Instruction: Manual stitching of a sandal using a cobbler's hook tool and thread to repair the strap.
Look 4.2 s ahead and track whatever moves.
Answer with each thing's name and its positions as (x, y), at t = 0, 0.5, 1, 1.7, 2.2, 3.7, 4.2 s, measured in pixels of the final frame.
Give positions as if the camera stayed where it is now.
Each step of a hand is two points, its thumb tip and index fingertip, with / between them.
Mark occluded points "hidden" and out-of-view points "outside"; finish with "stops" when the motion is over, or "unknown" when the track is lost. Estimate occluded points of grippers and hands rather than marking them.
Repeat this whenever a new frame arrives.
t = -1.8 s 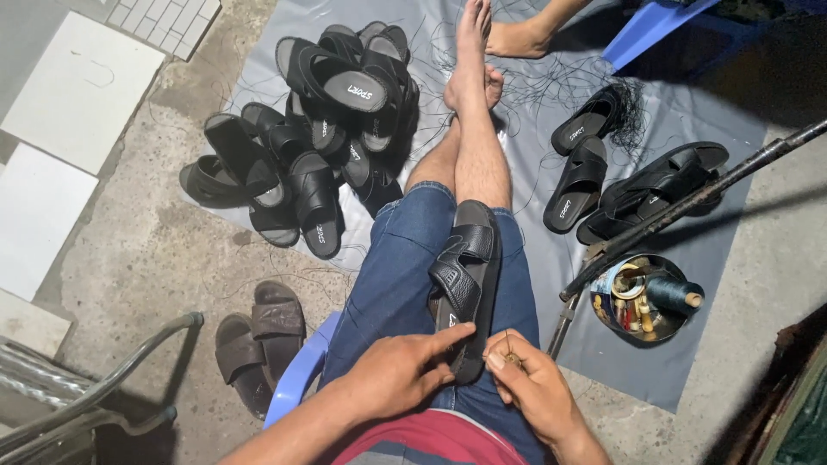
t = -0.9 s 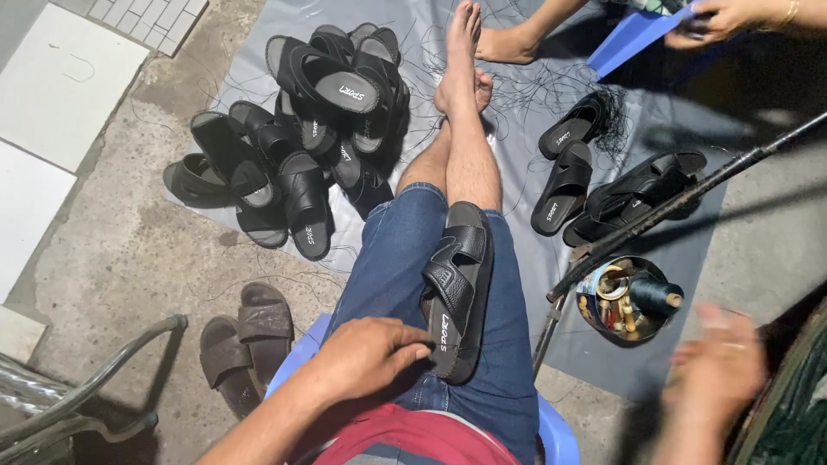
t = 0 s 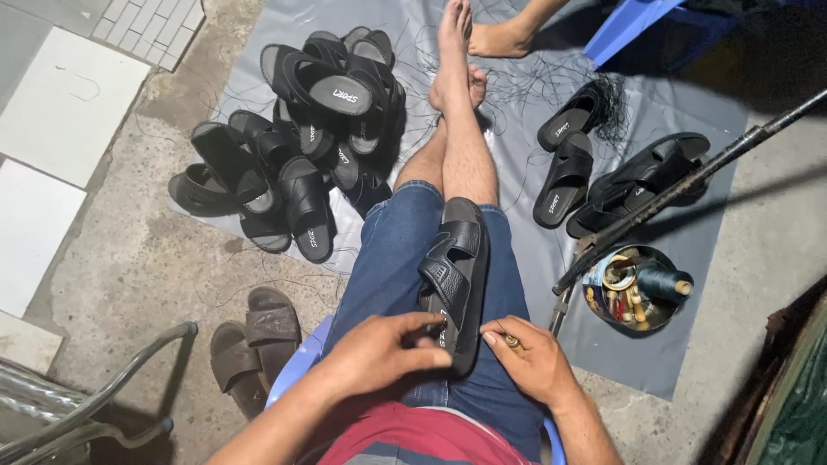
cobbler's hook tool: (510, 341) (519, 348) hidden hidden (467, 335) (468, 335) hidden
left hand: (442, 365)/(438, 324) (438, 349)/(445, 320) (246, 237)/(221, 224) (290, 311)/(296, 309) (427, 344)/(434, 325) (451, 349)/(454, 342) (453, 342)/(464, 339)
right hand: (492, 341)/(484, 334) (496, 351)/(497, 355) (501, 352)/(481, 323) (522, 348)/(501, 325) (497, 355)/(470, 337) (487, 354)/(477, 335) (484, 352)/(476, 337)

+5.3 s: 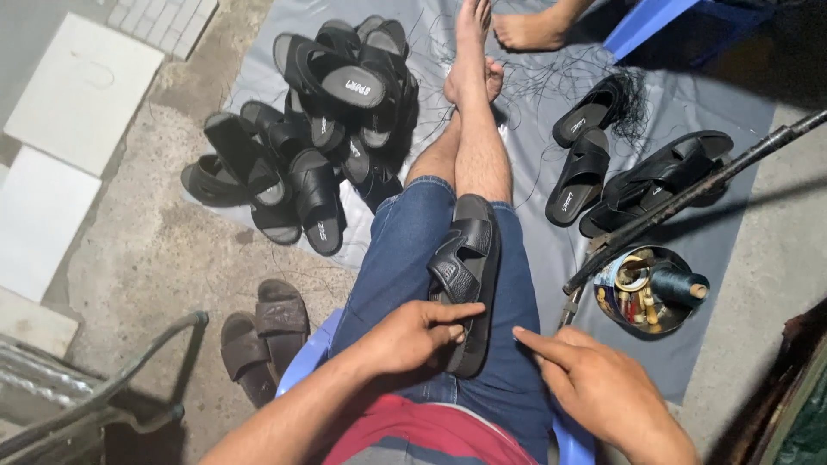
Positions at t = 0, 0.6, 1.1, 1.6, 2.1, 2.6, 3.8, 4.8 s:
cobbler's hook tool: hidden (525, 348) (541, 341) (516, 358) (477, 347) hidden (524, 352) (474, 334)
black stitching thread: hidden (490, 343) (478, 339) (466, 336) (454, 333) hidden (480, 346) hidden
left hand: (453, 333)/(481, 312) (453, 352)/(476, 318) (459, 363)/(477, 319) (460, 361)/(477, 317) (444, 340)/(450, 317) (424, 340)/(432, 323) (443, 355)/(455, 336) (456, 345)/(454, 326)
right hand: (550, 365)/(520, 341) (497, 350)/(493, 353) (502, 343)/(521, 313) (498, 361)/(493, 364) (464, 350)/(457, 340) (800, 329)/(790, 313) (496, 357)/(495, 360) (512, 357)/(482, 339)

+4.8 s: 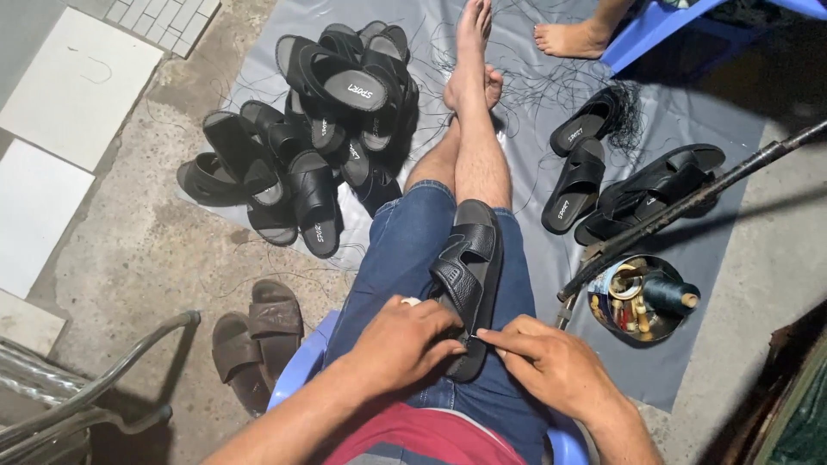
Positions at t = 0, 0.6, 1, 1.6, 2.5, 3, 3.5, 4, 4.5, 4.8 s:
cobbler's hook tool: (474, 336) (482, 337) (486, 336) (479, 336) hidden hidden (537, 359) (526, 348) (484, 355) (498, 352)
black stitching thread: hidden (476, 344) (484, 345) (476, 345) (475, 336) (481, 337) (487, 337) (491, 337) (454, 335) (469, 337)
left hand: (457, 347)/(455, 328) (469, 352)/(468, 346) (474, 354)/(476, 351) (468, 354)/(470, 350) (454, 337)/(461, 341) (452, 351)/(471, 330) (453, 334)/(484, 317) (453, 340)/(481, 317) (452, 350)/(448, 325) (437, 329)/(441, 330)
right hand: (513, 359)/(482, 341) (512, 359)/(495, 339) (512, 361)/(499, 339) (508, 350)/(488, 336) (498, 358)/(489, 339) (496, 355)/(489, 340) (510, 372)/(511, 334) (500, 346)/(496, 348) (470, 355)/(461, 341) (643, 312)/(643, 286)

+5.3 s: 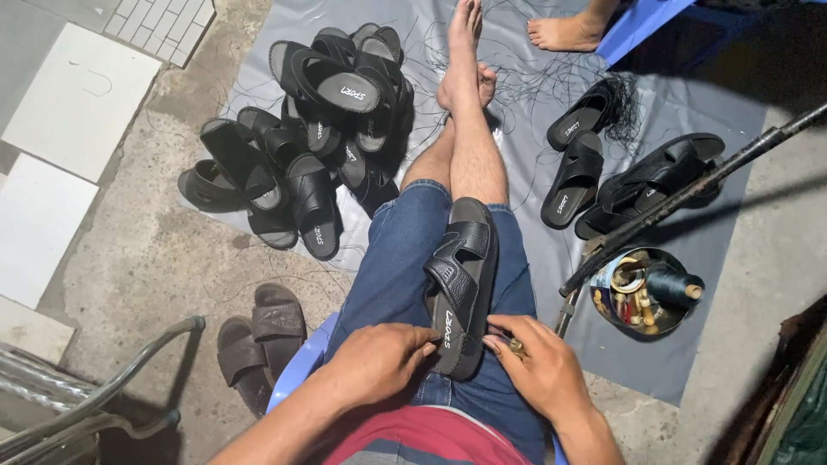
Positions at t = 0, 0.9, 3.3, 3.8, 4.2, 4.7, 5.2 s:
black slide sandal: (461, 285) (456, 289) (478, 282) (478, 282) (478, 282) (478, 282) (488, 286)
black stitching thread: (486, 338) (465, 332) hidden hidden hidden hidden hidden
left hand: (426, 349)/(433, 341) (435, 342)/(449, 335) (281, 179)/(221, 179) (282, 184)/(228, 181) (285, 182)/(226, 191) (394, 280)/(395, 254) (445, 353)/(438, 299)

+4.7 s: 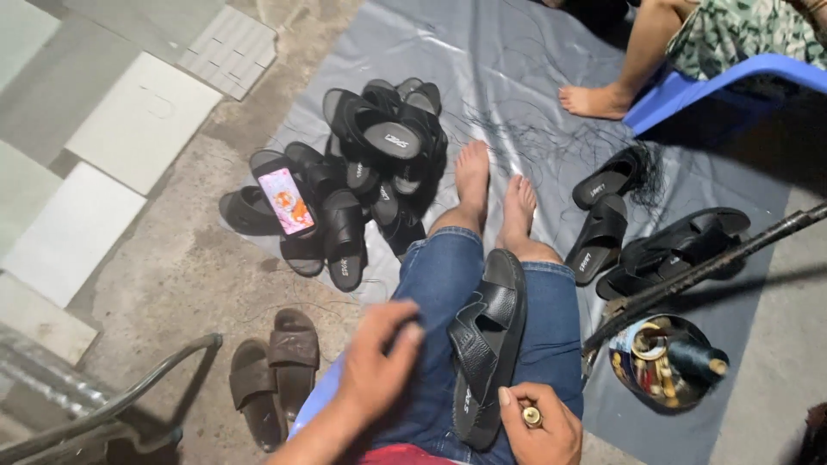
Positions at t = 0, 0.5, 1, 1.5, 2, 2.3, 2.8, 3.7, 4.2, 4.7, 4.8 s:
black slide sandal: (488, 346) (503, 342) (488, 327) (483, 318) (493, 318) (490, 324) (489, 326) (491, 314) (488, 324) stops
cobbler's hook tool: (531, 415) (545, 404) (543, 401) (533, 385) (544, 411) (529, 385) (504, 385) (505, 382) (491, 382) stops
left hand: (412, 336)/(414, 309) (462, 419)/(457, 363) (465, 422)/(453, 366) (482, 424)/(469, 350) (483, 429)/(477, 360) (483, 425)/(477, 359) (482, 427)/(481, 357) (489, 423)/(506, 369) (470, 416)/(479, 367) (468, 416)/(481, 414) (469, 409)/(480, 401)
right hand: (505, 397)/(513, 401) (517, 392)/(528, 398) (511, 393)/(513, 386) (500, 384)/(506, 368) (513, 415)/(512, 410) (539, 414)/(524, 383) (549, 418)/(511, 388) (539, 409)/(515, 386) (515, 407)/(507, 386) (515, 416)/(499, 392) (515, 415)/(500, 392)

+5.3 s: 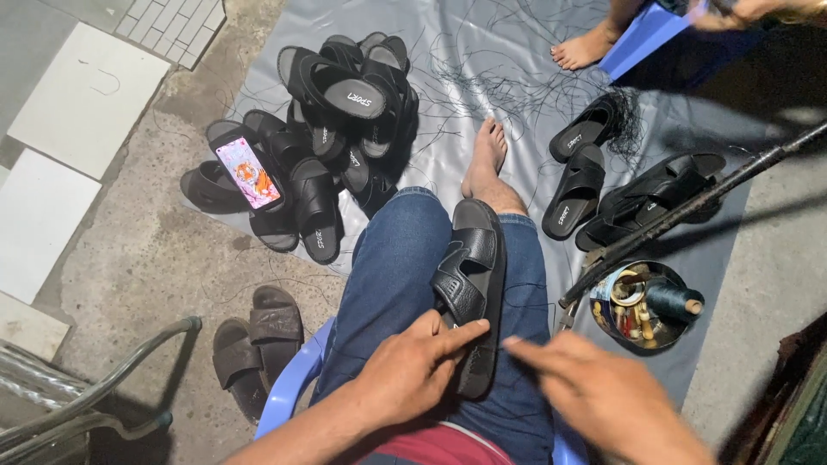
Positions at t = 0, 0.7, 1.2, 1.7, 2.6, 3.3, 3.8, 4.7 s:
cobbler's hook tool: hidden hidden (555, 344) (528, 346) (507, 384) (546, 350) (509, 374) hidden
black stitching thread: (487, 347) (504, 344) (513, 314) (510, 308) (472, 367) (499, 338) (519, 297) hidden
left hand: (452, 361)/(480, 330) (488, 363)/(489, 348) (474, 353)/(480, 346) (477, 354)/(482, 346) (458, 369)/(464, 360) (472, 352)/(481, 346) (462, 388)/(466, 376) (452, 385)/(457, 378)
right hand: (553, 378)/(513, 345) (553, 382)/(517, 341) (523, 346)/(516, 330) (499, 347)/(494, 333) (481, 385)/(484, 370) (507, 353)/(508, 310) (491, 369)/(492, 350) unknown

